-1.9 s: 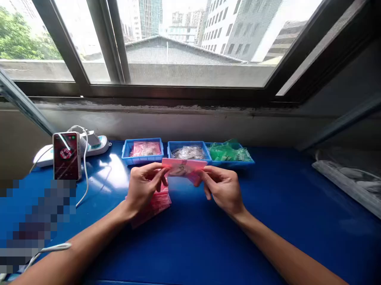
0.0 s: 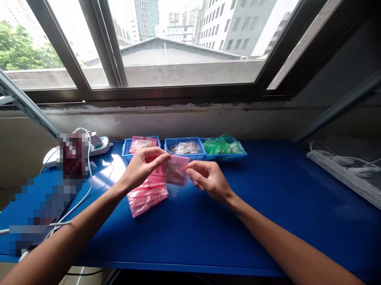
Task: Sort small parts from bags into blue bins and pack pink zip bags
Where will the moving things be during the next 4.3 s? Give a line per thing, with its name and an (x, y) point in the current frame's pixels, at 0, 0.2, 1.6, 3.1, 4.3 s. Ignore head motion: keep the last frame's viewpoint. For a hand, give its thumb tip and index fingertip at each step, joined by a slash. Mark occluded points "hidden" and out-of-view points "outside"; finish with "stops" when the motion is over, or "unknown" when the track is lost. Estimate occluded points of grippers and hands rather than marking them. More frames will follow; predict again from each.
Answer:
pink zip bag of small parts: (174, 170) (171, 168) (175, 165) (173, 168) (143, 144)
left hand: (173, 156)/(171, 164) (170, 157)/(171, 155) (157, 164)/(166, 161) (163, 165)/(158, 175) (155, 168)/(159, 162)
right hand: (184, 171)/(182, 174) (184, 167)/(184, 174) (193, 167)/(186, 163) (190, 166)/(190, 180) (183, 178)/(186, 192)

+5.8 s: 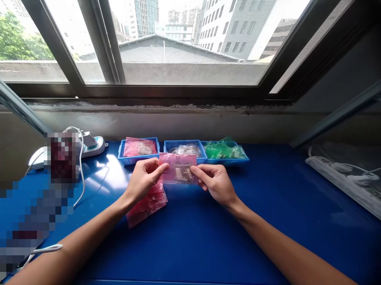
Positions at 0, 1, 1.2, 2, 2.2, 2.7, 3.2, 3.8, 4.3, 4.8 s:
pink zip bag of small parts: (178, 169) (181, 170) (180, 171) (176, 169) (146, 144) (142, 146) stops
pink zip bag of small parts: hidden hidden hidden hidden (148, 182) (148, 182) (148, 182) (176, 182) (181, 167) (181, 168)
left hand: (173, 163)/(160, 177) (169, 165)/(167, 173) (171, 164)/(163, 178) (163, 158)/(159, 171) (136, 140)/(138, 150) (142, 148)/(144, 146) (152, 190)/(157, 184) (177, 170)/(177, 171) (172, 166)/(165, 176) (162, 169)/(169, 167)
right hand: (189, 167)/(197, 183) (195, 167)/(191, 177) (194, 165)/(201, 184) (191, 167)/(195, 185) (190, 168)/(187, 181) (189, 171)/(186, 184) (186, 175)/(182, 188) (183, 179)/(181, 183) (191, 165)/(191, 177) (194, 170)/(188, 161)

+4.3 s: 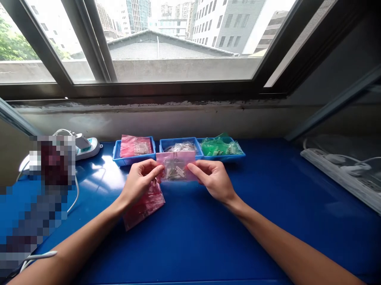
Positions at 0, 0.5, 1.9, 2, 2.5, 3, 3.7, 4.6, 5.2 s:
pink zip bag of small parts: (176, 166) (177, 167) (177, 167) (176, 168) (178, 170) (174, 170) (135, 147) stops
pink zip bag of small parts: hidden hidden hidden hidden hidden hidden (141, 190) (150, 194) (168, 177)
left hand: (167, 166)/(161, 176) (158, 169)/(164, 167) (161, 167)/(165, 173) (157, 168)/(164, 163) (156, 170)/(162, 168) (163, 166)/(156, 179) (126, 144)/(128, 137) (154, 199)/(154, 197) (164, 163)/(167, 173)
right hand: (186, 164)/(188, 176) (189, 168)/(183, 160) (188, 166)/(184, 171) (189, 169)/(183, 163) (191, 169)/(184, 163) (185, 164)/(195, 182) (180, 172)/(176, 182) (174, 190)/(172, 196) (180, 174)/(181, 181)

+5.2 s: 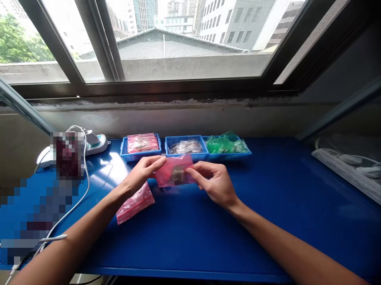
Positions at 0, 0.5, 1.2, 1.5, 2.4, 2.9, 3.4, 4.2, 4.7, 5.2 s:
pink zip bag of small parts: (174, 171) (178, 163) (182, 164) (180, 164) (177, 163) (178, 163) (176, 168) (141, 143) stops
left hand: (169, 158)/(172, 168) (172, 161)/(166, 171) (163, 164)/(170, 163) (161, 164)/(169, 158) (172, 160)/(164, 172) (154, 164)/(167, 161) (167, 159)/(161, 172) (132, 142)/(124, 125) (149, 150)/(151, 145) (139, 209)/(144, 187)
right hand: (185, 169)/(186, 176) (187, 164)/(194, 171) (200, 164)/(193, 160) (200, 165)/(194, 160) (188, 163)/(193, 172) (195, 164)/(191, 160) (189, 164)/(199, 181) (186, 171)/(187, 183) (185, 173)/(185, 185) (183, 174)/(183, 186)

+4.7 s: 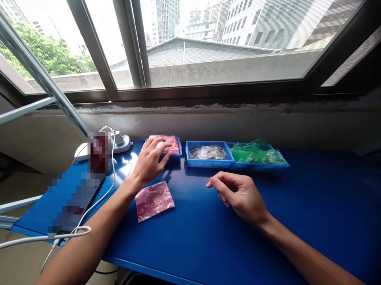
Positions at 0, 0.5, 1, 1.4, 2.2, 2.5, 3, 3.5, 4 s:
pink zip bag of small parts: (154, 201) (154, 201) (167, 194) (190, 187) (202, 174) (205, 169) (204, 168) (205, 162) (203, 169)
left hand: (171, 152)/(173, 148) (158, 208)/(164, 188) (166, 196)/(170, 197) (196, 172)/(193, 178) (196, 165)/(189, 164) (193, 164)/(185, 166) (190, 164)/(185, 170) (185, 166)/(191, 164) (187, 164)/(185, 170)
right hand: (209, 178)/(209, 191) (208, 179)/(206, 192) (205, 183)/(205, 195) (201, 187)/(202, 191) (207, 177)/(203, 167) (212, 168)/(218, 176) (214, 168)/(215, 175) (218, 173)/(213, 169) (215, 172)/(215, 178)

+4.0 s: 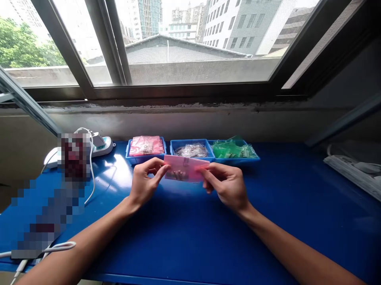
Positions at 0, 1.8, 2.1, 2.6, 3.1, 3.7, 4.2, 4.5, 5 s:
pink zip bag of small parts: (186, 169) (145, 144) stops
left hand: (170, 165)/(168, 171) (136, 135)/(132, 146) (136, 138)/(133, 136) (155, 157)/(156, 144) (154, 158)/(154, 142) (190, 181)/(195, 175) (184, 185)/(187, 187) stops
right hand: (197, 171)/(197, 176) (191, 176)/(196, 193) (190, 179)/(194, 195) (187, 186)/(191, 199) (190, 182)/(193, 191) (195, 173)/(196, 178) (192, 187)/(193, 189) stops

